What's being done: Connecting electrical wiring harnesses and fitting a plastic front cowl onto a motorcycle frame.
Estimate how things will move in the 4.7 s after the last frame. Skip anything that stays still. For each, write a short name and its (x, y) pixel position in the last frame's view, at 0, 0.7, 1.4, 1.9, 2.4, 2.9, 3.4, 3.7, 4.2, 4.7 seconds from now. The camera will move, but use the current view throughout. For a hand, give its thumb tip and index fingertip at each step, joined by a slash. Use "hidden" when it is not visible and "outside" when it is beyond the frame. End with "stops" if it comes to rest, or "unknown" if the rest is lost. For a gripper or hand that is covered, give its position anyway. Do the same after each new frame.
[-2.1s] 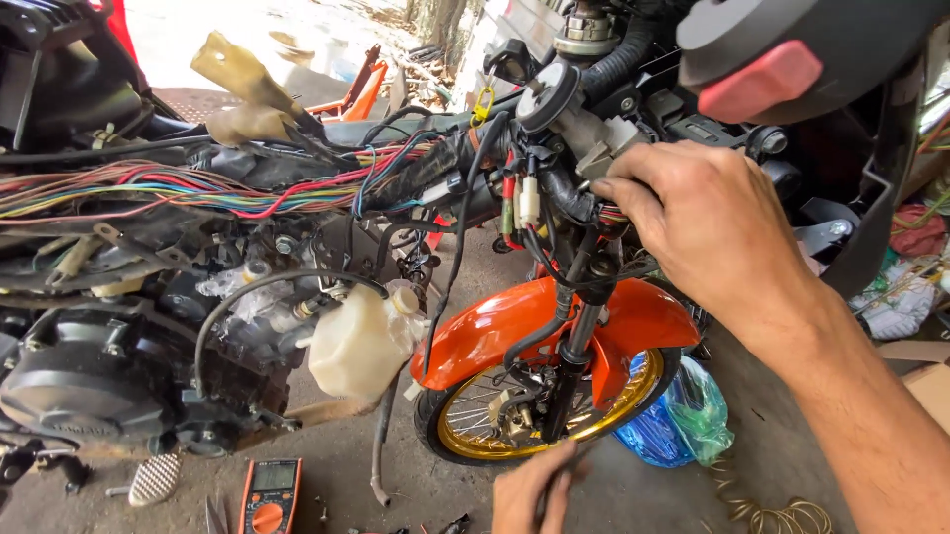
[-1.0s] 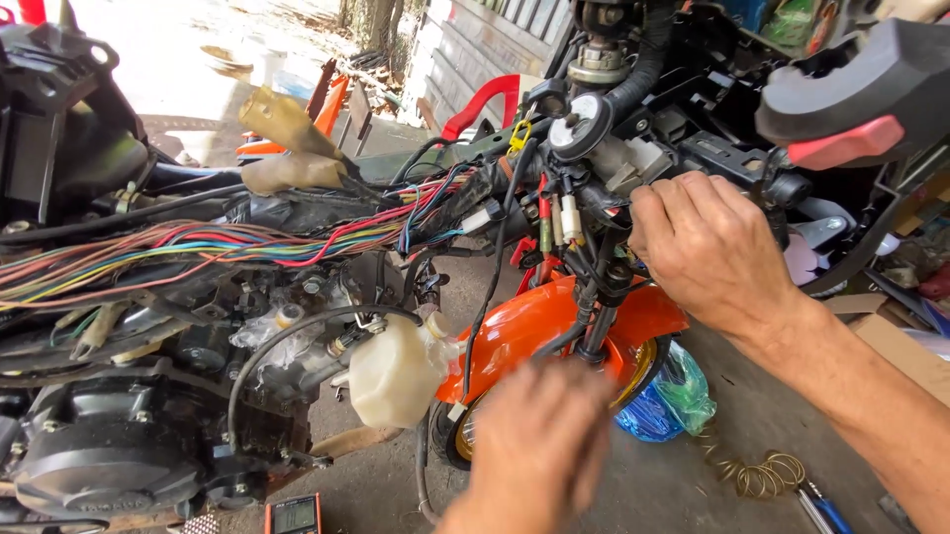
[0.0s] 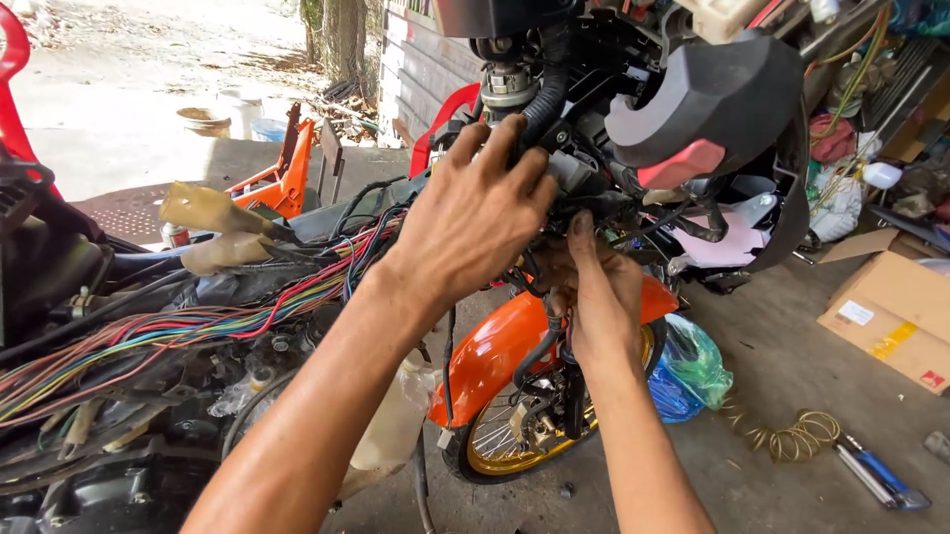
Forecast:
multicolored wiring harness with black tape: (567, 227) (574, 228) (569, 235) (568, 242) (568, 240) (559, 241) (566, 242) (560, 239) stops
left hand: (540, 198)/(534, 179) (533, 188)/(533, 181) (545, 186)/(525, 184) (540, 258)/(536, 203) (519, 218)/(520, 218) (520, 218)/(515, 218) (523, 220)/(523, 215) (527, 219)/(516, 216) (513, 207)/(510, 218) (522, 217)/(512, 219)
right hand: (581, 221)/(549, 254) (559, 254)/(553, 261) (543, 251)/(547, 275) (548, 266)/(555, 266) (549, 261)/(561, 255) (550, 257)/(551, 265) (539, 272)/(550, 273) (540, 256)/(552, 260) (545, 264)/(555, 263) (541, 257)/(545, 266)

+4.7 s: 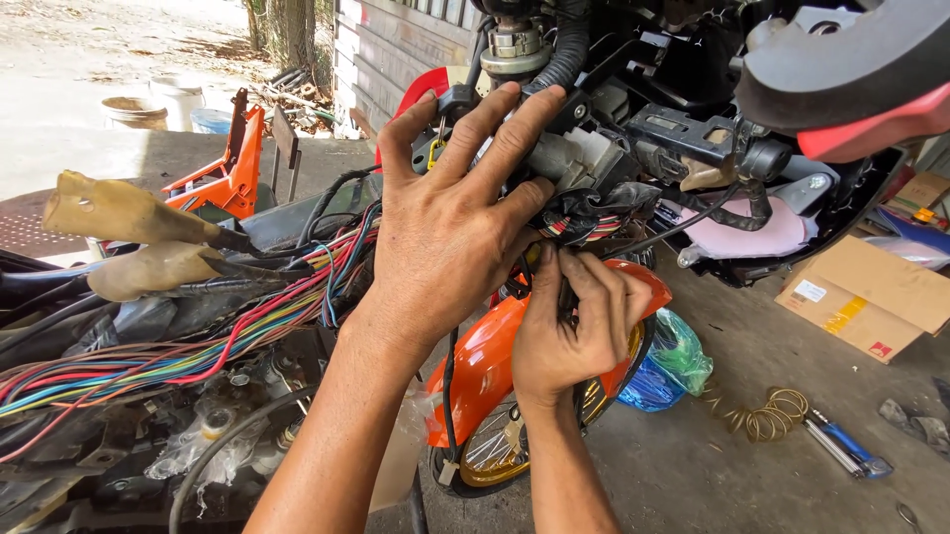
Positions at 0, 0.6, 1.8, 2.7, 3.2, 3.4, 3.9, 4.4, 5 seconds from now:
multicolored wiring harness with black tape: (582, 228) (585, 232) (573, 240) (586, 243) (580, 244) (576, 246) (566, 250) (582, 233) (583, 236)
left hand: (543, 196)/(530, 199) (540, 197)/(542, 200) (543, 256)/(531, 275) (515, 281)/(507, 277) (580, 277)/(590, 261) (584, 282)/(590, 263) (566, 266)/(574, 287) (558, 252)/(576, 257) (558, 254)/(584, 272)
right hand: (560, 245)/(566, 255) (540, 265)/(554, 276) (597, 230)/(562, 234) (599, 193)/(613, 184) (644, 169)/(644, 144) (595, 247)/(606, 205) (597, 235)/(600, 236) (597, 241)/(601, 212) (602, 240)/(598, 216)

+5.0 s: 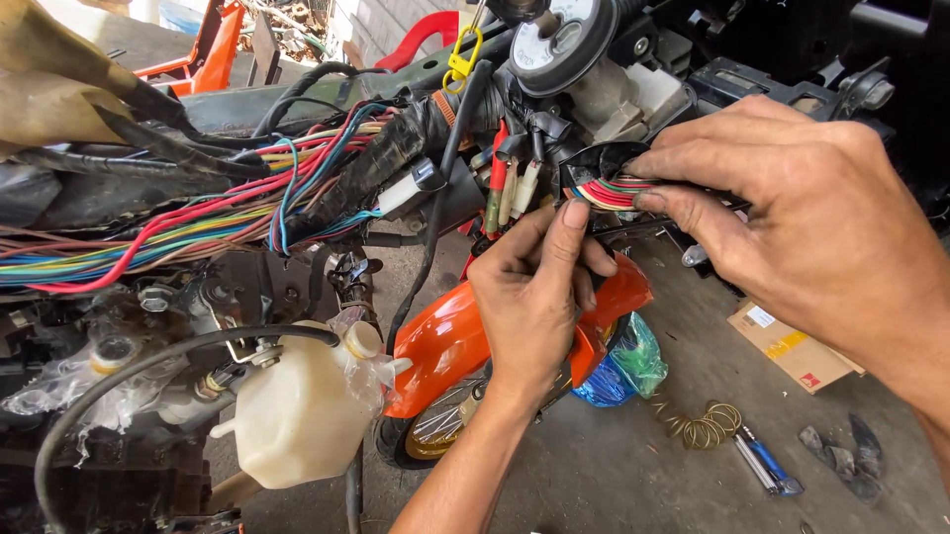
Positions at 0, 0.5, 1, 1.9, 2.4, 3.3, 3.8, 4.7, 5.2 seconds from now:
multicolored wiring harness with black tape: (612, 191) (611, 191) (612, 191) (617, 192) (601, 192) (590, 210) (594, 213) (622, 212) (620, 201)
left hand: (577, 208)/(601, 237) (575, 206)/(593, 215) (597, 207)/(591, 253) (609, 203)/(607, 248) (595, 209)/(589, 255) (581, 220)/(607, 250) (584, 220)/(604, 255) (593, 219)/(622, 245) (624, 218)/(619, 243)
right hand: (634, 199)/(635, 170) (643, 175)/(629, 165) (651, 166)/(633, 155) (659, 208)/(660, 200) (625, 212)/(629, 212) (606, 242)/(631, 214) (618, 241)/(664, 249) (678, 239)/(672, 224) (669, 214)/(666, 209)

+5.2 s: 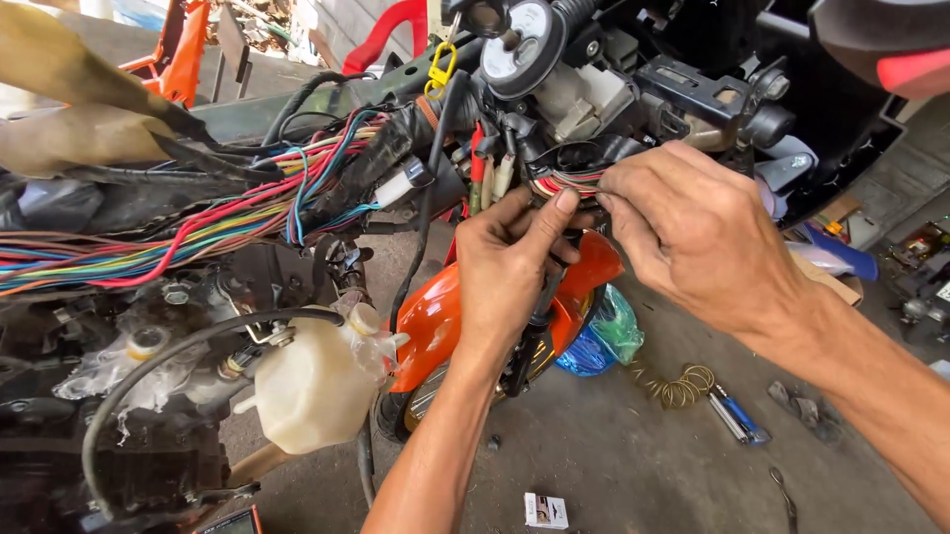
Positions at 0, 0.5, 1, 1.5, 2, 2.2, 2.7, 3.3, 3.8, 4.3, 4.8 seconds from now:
multicolored wiring harness with black tape: (570, 184) (574, 186) (583, 190) (591, 194) (575, 214) (581, 209) (593, 213) (590, 215) (619, 225) (598, 220) (584, 206)
left hand: (573, 197)/(573, 219) (556, 196)/(573, 214) (572, 219)/(583, 212) (596, 217)/(591, 209) (596, 246)/(557, 231) (590, 233)/(553, 235) (575, 240)/(549, 253) (596, 253)/(579, 270) (619, 242)/(607, 232) (600, 228)/(577, 226) (572, 239)/(571, 238)
right hand: (610, 193)/(607, 189) (596, 212)/(587, 205) (599, 205)/(605, 200) (577, 215)/(578, 217) (594, 184)/(568, 207) (596, 182)/(572, 214) (621, 184)/(598, 215) (611, 182)/(583, 201) (647, 221)/(641, 197) (620, 217)/(591, 219) (598, 222)/(578, 215)

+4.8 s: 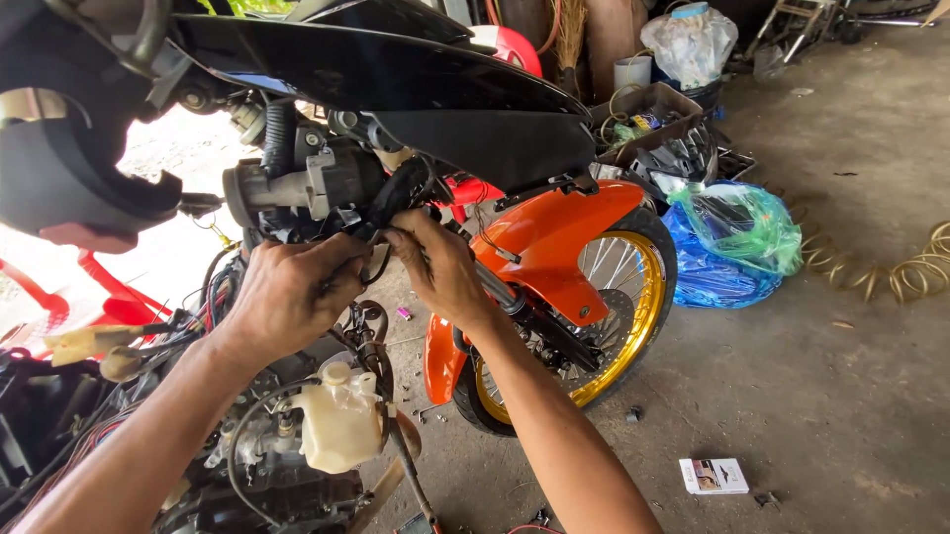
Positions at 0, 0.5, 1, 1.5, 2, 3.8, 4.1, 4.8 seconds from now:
multicolored wiring harness with black tape: (365, 237) (366, 240) (372, 241) (365, 217) (351, 234) hidden hidden hidden
left hand: (355, 272)/(361, 269) (352, 273)/(360, 274) (352, 256)/(355, 248) (328, 230)/(336, 223) (314, 232)/(328, 221) (214, 489)/(204, 481) (133, 525)/(124, 520) (109, 492)/(99, 469)
right hand: (393, 237)/(386, 238) (393, 232)/(386, 229) (399, 241)/(390, 242) (491, 204)/(481, 215) (425, 296)/(426, 288) unknown

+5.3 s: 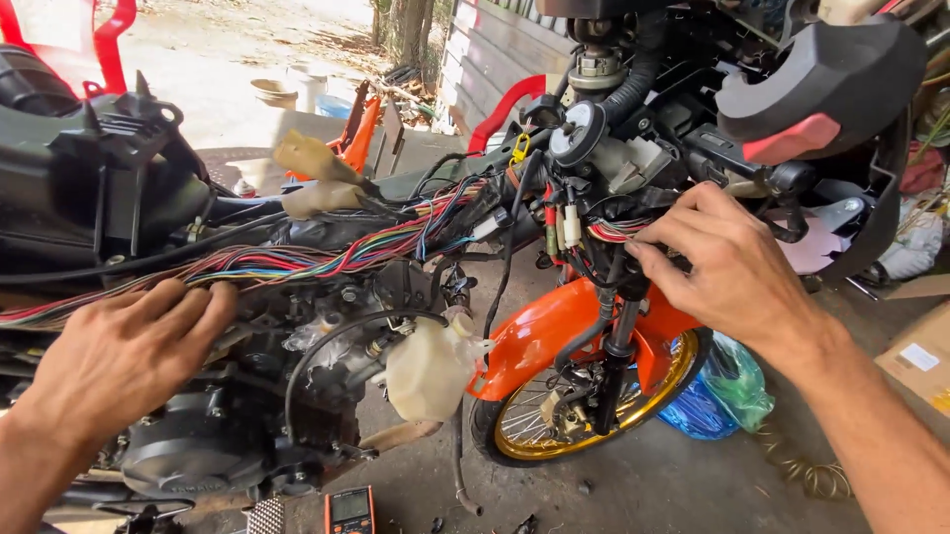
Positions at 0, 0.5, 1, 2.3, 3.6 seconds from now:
multicolored wiring harness with black tape: (615, 230) (617, 225) (611, 223) (635, 234) (635, 234)
left hand: (195, 314)/(221, 285) (177, 307)/(202, 297) (191, 346)/(186, 310) (235, 296)/(245, 272) (335, 249)/(336, 243)
right hand: (635, 250)/(638, 240) (656, 230)/(655, 229) (653, 224)/(655, 220) (705, 248)/(697, 249) (718, 268)/(713, 252)

